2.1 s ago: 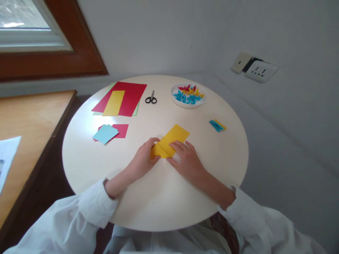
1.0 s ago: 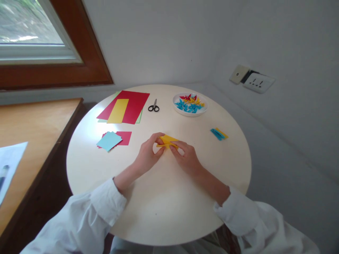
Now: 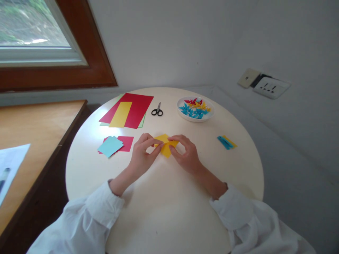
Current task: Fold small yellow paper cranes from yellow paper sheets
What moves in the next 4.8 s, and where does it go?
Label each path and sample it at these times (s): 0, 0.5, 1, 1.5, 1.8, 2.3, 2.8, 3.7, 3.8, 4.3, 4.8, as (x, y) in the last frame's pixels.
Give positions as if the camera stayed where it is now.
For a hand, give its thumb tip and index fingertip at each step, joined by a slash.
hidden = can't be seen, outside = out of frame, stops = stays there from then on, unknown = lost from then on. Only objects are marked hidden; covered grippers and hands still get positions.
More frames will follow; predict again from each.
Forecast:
yellow paper strip: (166, 145) (166, 154) (167, 157) (172, 152) (180, 147) (172, 152) (165, 151) (162, 149) (164, 150) (162, 150) (166, 150)
left hand: (161, 144)/(163, 147) (160, 143)/(158, 146) (162, 152)/(162, 154) (158, 151)/(158, 153) (155, 148)/(155, 149) (163, 149)/(164, 149) (163, 151)/(164, 154) (156, 145)/(158, 148) (157, 146)/(159, 150) (160, 151)/(163, 153) (155, 148)/(156, 151)
right hand: (171, 146)/(168, 141) (171, 142)/(172, 143) (168, 150)/(166, 152) (177, 142)/(175, 145) (186, 135)/(185, 137) (177, 142)/(176, 144) (170, 150)/(168, 152) (184, 138)/(183, 136) (176, 144)/(175, 139) (167, 150)/(167, 154) (175, 145)/(174, 148)

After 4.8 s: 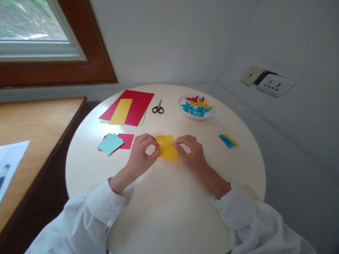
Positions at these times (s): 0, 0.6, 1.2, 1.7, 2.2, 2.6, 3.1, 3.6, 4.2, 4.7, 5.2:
yellow paper strip: (167, 148) (166, 151) (166, 153) (160, 143) (167, 143) (173, 139) (168, 140) (163, 142) (177, 146) (175, 150) (177, 144)
left hand: (156, 146)/(157, 149) (159, 143)/(160, 146) (161, 148)/(164, 152) (152, 138)/(151, 141) (161, 143)/(159, 144) (162, 143)/(157, 147) (167, 148)/(167, 146) (163, 141)/(162, 146) (168, 153)/(166, 158) (159, 154)/(161, 149) (165, 152)/(164, 141)
right hand: (176, 143)/(175, 146) (175, 144)/(173, 145) (171, 148)/(169, 151) (179, 139)/(178, 140) (172, 144)/(171, 146) (180, 136)/(180, 139) (177, 138)/(176, 141) (165, 153)/(161, 152) (184, 137)/(184, 132) (186, 143)/(187, 146) (186, 136)/(187, 136)

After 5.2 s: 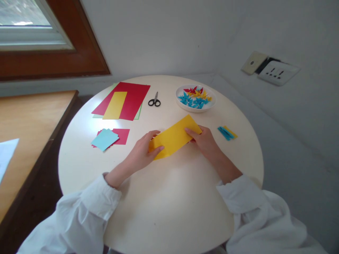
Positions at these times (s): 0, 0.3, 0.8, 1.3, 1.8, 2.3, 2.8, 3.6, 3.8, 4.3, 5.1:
yellow paper strip: (174, 138) (176, 138) (167, 137) (172, 136) (174, 139) (173, 146) (174, 145) (175, 146) (176, 146) (178, 146) (184, 138)
left hand: (162, 146)/(161, 135) (164, 144)/(162, 134) (158, 143)/(161, 141) (151, 130)/(169, 143) (159, 143)/(154, 149) (153, 146)/(157, 144) (151, 151)/(159, 145) (152, 150)/(157, 145) (152, 151)/(159, 146) (158, 156)/(159, 141) (156, 149)/(155, 135)
right hand: (183, 129)/(185, 129) (185, 129)/(187, 119) (192, 143)/(186, 119) (189, 128)/(187, 127) (189, 128)/(188, 131) (187, 136)/(187, 138) (188, 133)/(189, 138) (191, 137)/(191, 142) (191, 137)/(193, 142) (191, 138)/(195, 143) (199, 136)/(200, 141)

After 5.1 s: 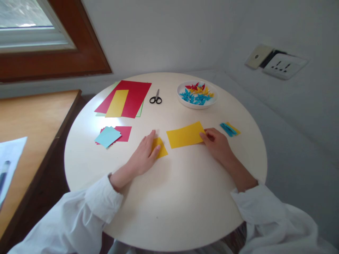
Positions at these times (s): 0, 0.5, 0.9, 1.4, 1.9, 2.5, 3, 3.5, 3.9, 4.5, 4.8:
yellow paper strip: (185, 135) (174, 114) (147, 104) (147, 109) stops
small yellow paper square: (160, 148) (155, 149) (155, 149) (155, 149) (155, 148) (153, 148) (166, 139) (170, 147) stops
left hand: (157, 145)/(156, 132) (139, 129)/(137, 133) (137, 130)/(135, 131) (137, 131)/(136, 132) (155, 150)/(150, 141) (150, 142)/(149, 143) (158, 143)/(160, 146) (161, 152)/(164, 155) (161, 151)/(162, 149) (161, 150)/(165, 147) (161, 150)/(167, 147)
right hand: (201, 133)/(201, 137) (187, 114)/(187, 119) (159, 108)/(158, 109) (161, 108)/(161, 107) (159, 149)/(157, 137) (157, 145)/(152, 133) (175, 141)/(172, 144) (179, 154)/(176, 156) (177, 146)/(178, 151) (176, 145)/(178, 150) (175, 143)/(178, 150)

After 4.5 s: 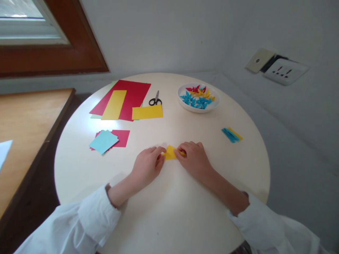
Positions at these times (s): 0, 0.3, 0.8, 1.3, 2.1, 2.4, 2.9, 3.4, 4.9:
left hand: (161, 156)/(166, 153) (161, 156)/(167, 152) (161, 157)/(168, 150) (161, 157)/(168, 149) (161, 157)/(167, 149) (161, 156)/(168, 149) (171, 166)/(173, 152) (174, 171)/(175, 155) (156, 176)/(159, 161)
right hand: (177, 150)/(179, 156) (176, 149)/(179, 155) (175, 149)/(179, 155) (175, 148)/(178, 155) (175, 148)/(178, 154) (175, 149)/(178, 152) (175, 148)/(177, 146) (192, 154)/(183, 149) (182, 164)/(178, 158)

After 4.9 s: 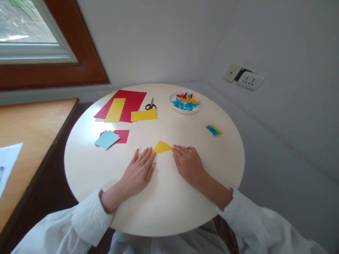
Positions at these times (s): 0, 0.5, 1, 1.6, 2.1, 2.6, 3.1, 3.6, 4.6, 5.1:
small yellow paper square: (162, 147) (161, 147) (160, 148) (159, 135) (157, 132) (161, 131) (161, 133) (159, 133) stops
left hand: (153, 165)/(155, 154) (151, 166)/(153, 155) (152, 166)/(154, 155) (158, 134)/(157, 137) (154, 132)/(152, 127) (150, 135)/(156, 130) (156, 137)/(158, 135) (157, 138)/(156, 130) (159, 135)/(155, 139) (156, 135)/(153, 137)
right hand: (174, 154)/(171, 151) (164, 147)/(166, 141) (161, 146)/(161, 145) (163, 138)/(165, 143) (166, 135)/(164, 135) (167, 133)/(167, 133) (164, 136)/(166, 135) (160, 138)/(165, 134) (159, 139)/(162, 131) (160, 138)/(162, 130)

